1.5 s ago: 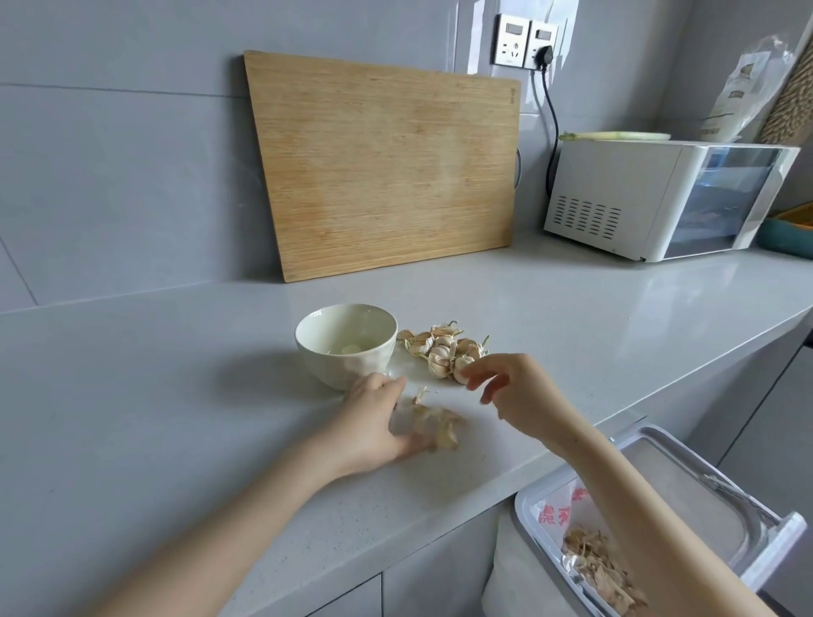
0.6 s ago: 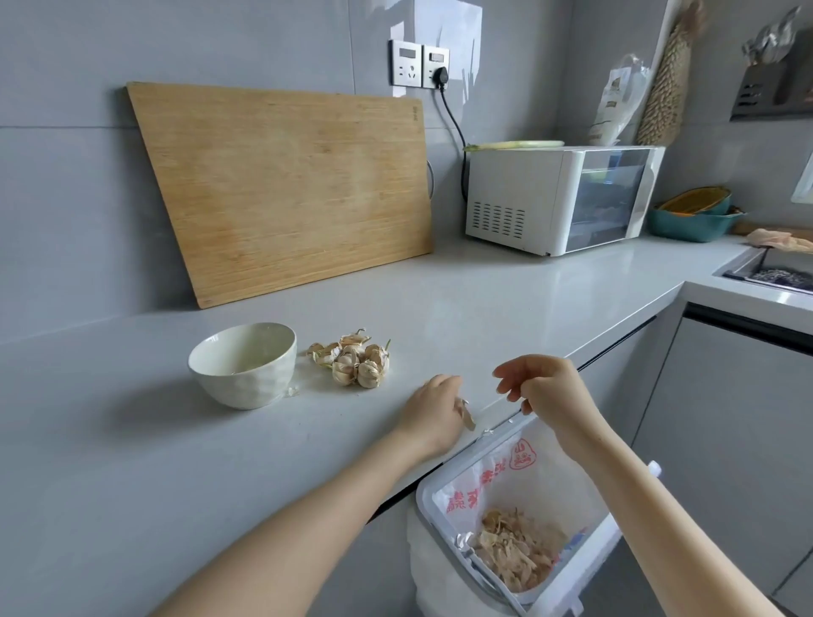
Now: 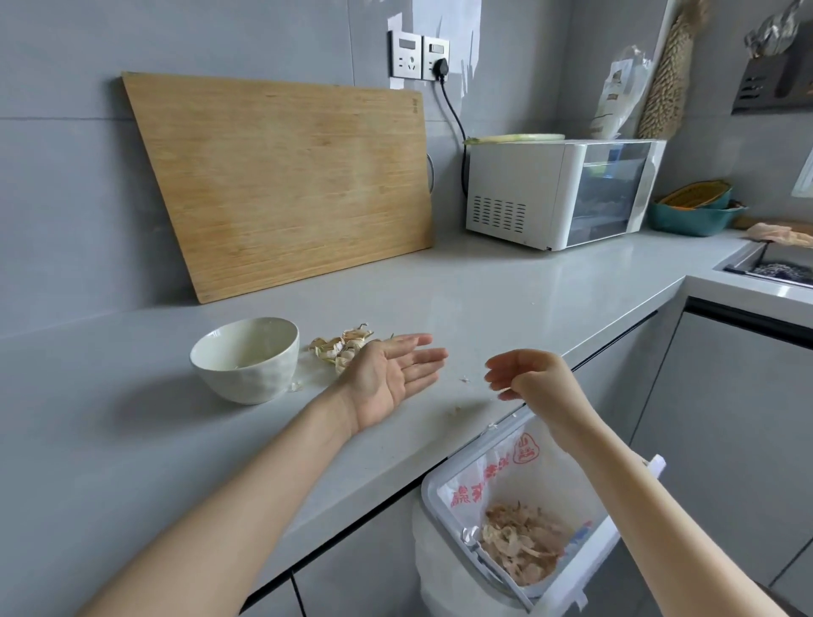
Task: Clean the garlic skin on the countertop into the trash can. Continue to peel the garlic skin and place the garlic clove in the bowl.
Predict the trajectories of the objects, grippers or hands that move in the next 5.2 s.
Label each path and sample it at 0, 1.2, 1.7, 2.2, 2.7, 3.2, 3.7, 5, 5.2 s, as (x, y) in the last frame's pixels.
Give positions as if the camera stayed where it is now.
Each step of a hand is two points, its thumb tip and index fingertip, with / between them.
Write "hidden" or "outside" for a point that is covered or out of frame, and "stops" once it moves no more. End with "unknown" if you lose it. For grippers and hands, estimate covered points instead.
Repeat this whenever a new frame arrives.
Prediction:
single garlic clove: hidden (368, 369) (318, 387) (324, 386) (314, 389) (320, 390) (317, 381) (322, 368) (317, 370)
unpeeled garlic bulb piece: hidden (368, 375) (327, 390) (335, 388) (341, 396) (338, 415) stops
left hand: (418, 344)/(433, 339) (324, 379)/(328, 383) (329, 384)/(335, 386) (327, 397)/(335, 386) (314, 398)/(318, 376) (326, 401)/(321, 388) (311, 383)/(308, 373) (325, 364)/(323, 377) (319, 363)/(322, 382)
right hand: (530, 389)/(487, 369) (367, 375)/(368, 376) (319, 385)/(323, 393) (329, 375)/(329, 390) (341, 386)/(342, 388) (324, 381)/(330, 406) (338, 371)/(349, 400) (332, 369)/(336, 399) (322, 365)/(319, 399)

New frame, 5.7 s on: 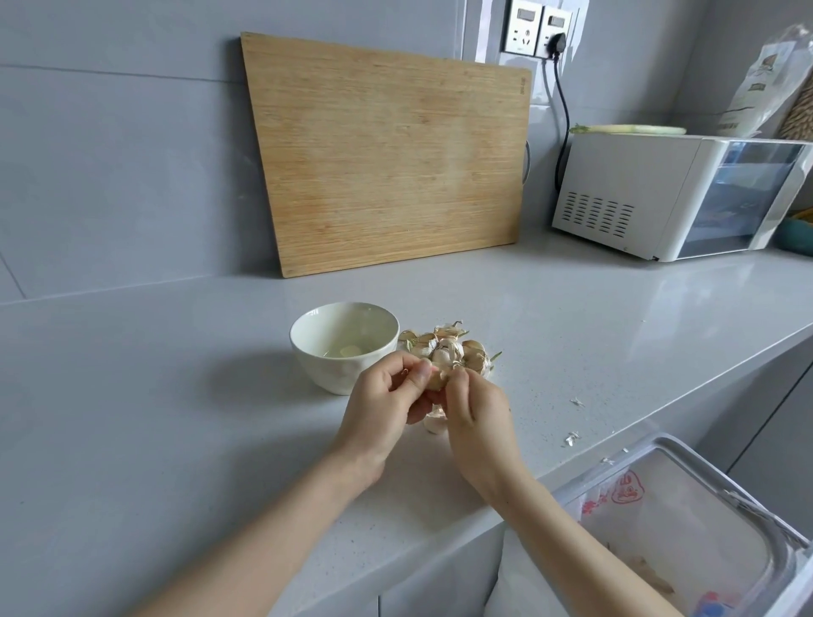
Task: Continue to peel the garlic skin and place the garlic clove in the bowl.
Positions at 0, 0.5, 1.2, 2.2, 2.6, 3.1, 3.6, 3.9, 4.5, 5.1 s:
single garlic clove: (436, 377) (463, 385) (443, 389) (440, 383) (435, 406) (433, 377) stops
left hand: (426, 364)/(437, 378) (464, 375)/(468, 383) (441, 377)/(444, 393) (436, 378)/(446, 396) (433, 394)/(444, 400) (427, 383)/(433, 362) (428, 379)/(421, 371) (432, 381)/(430, 368) (436, 390)/(439, 373) (426, 376)/(435, 363)
right hand: (455, 368)/(441, 411) (558, 417)/(543, 431) (454, 391)/(440, 392) (456, 375)/(453, 391) (477, 376)/(483, 399) (440, 387)/(443, 416) (434, 376)/(429, 386) (441, 389)/(434, 393) (440, 384)/(434, 393) (445, 388)/(441, 404)

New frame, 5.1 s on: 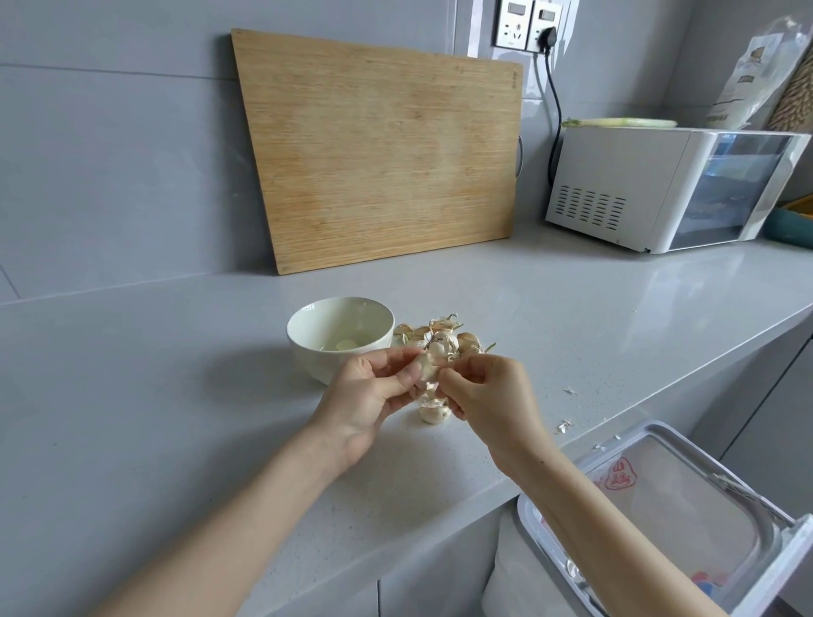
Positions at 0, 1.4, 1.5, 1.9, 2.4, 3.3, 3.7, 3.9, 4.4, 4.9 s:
single garlic clove: (428, 366) (415, 363) (418, 366) (424, 360) (415, 358) (427, 362) (421, 362) (427, 365) (430, 370) (414, 351)
left hand: (422, 367)/(429, 354) (415, 356)/(422, 345) (419, 363)/(424, 348) (429, 361)/(430, 343) (421, 349)/(416, 345) (428, 358)/(424, 350) (426, 361)/(419, 354) (432, 368)/(428, 362) (432, 373)/(430, 362) (405, 347)/(415, 348)
right hand: (440, 379)/(436, 394) (461, 392)/(462, 404) (460, 383)/(456, 391) (437, 359)/(430, 377) (427, 361)/(418, 369) (444, 349)/(448, 385) (433, 352)/(434, 385) (441, 364)/(450, 392) (444, 370)/(455, 398) (443, 380)/(456, 404)

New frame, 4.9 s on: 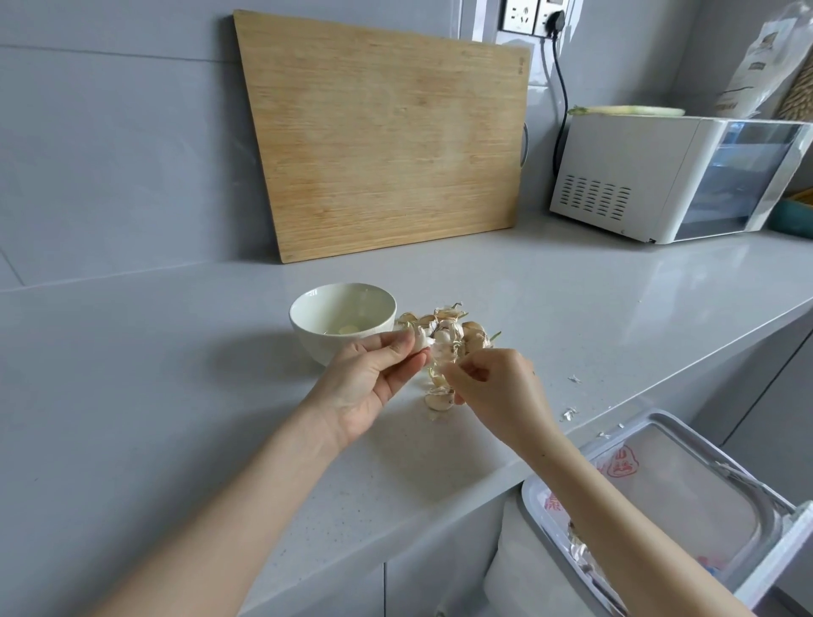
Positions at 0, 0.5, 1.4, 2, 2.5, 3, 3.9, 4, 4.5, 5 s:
single garlic clove: (420, 338) (415, 340) (413, 355) (420, 348) (431, 367) (427, 353) (423, 351) (423, 352) (430, 362) (426, 358)
left hand: (412, 334)/(422, 336) (421, 335)/(420, 350) (413, 342)/(408, 353) (419, 337)/(408, 353) (435, 360)/(429, 367) (418, 349)/(413, 343) (415, 345)/(415, 347) (415, 343)/(415, 347) (424, 354)/(431, 357) (423, 349)/(426, 354)
right hand: (449, 367)/(461, 391) (416, 351)/(415, 367) (454, 367)/(459, 383) (431, 354)/(438, 384) (457, 351)/(477, 376) (446, 360)/(433, 362) (444, 354)/(442, 370) (447, 360)/(443, 373) (456, 338)/(460, 358) (442, 351)/(438, 349)

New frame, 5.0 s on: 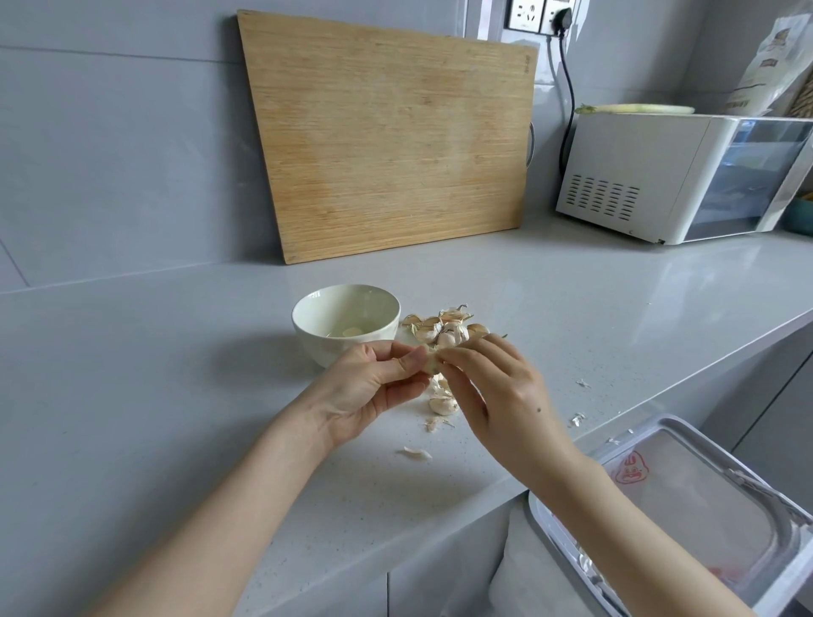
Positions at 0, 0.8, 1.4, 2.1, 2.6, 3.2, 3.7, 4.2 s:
single garlic clove: (431, 361) (441, 374) (431, 358) (433, 361) (438, 363) (427, 349) (428, 356) (433, 366)
left hand: (428, 352)/(430, 358) (432, 376)/(434, 362) (421, 361)/(425, 347) (423, 363)/(428, 352) (427, 369)/(432, 348) (419, 345)/(433, 337) (419, 350)/(436, 348) (429, 366)/(450, 354)
right hand: (447, 355)/(443, 352) (454, 360)/(467, 379) (442, 361)/(437, 372) (454, 346)/(453, 364) (461, 366)/(454, 381) (438, 361)/(432, 350) (448, 354)/(443, 355) (473, 345)/(467, 351)

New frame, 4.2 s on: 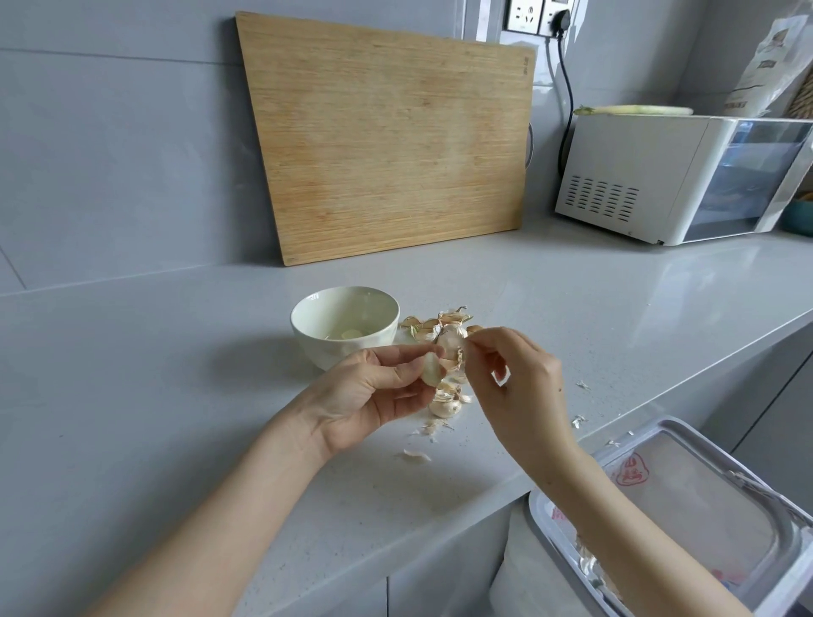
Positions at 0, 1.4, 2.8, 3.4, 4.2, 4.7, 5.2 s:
left hand: (428, 369)/(449, 356) (428, 361)/(436, 345) (427, 361)/(439, 353) (419, 357)/(427, 356) (425, 366)/(419, 368) stops
right hand: (472, 347)/(467, 353) (468, 356)/(468, 367) (458, 362)/(465, 381) (440, 371)/(439, 352) (435, 360)/(423, 365) stops

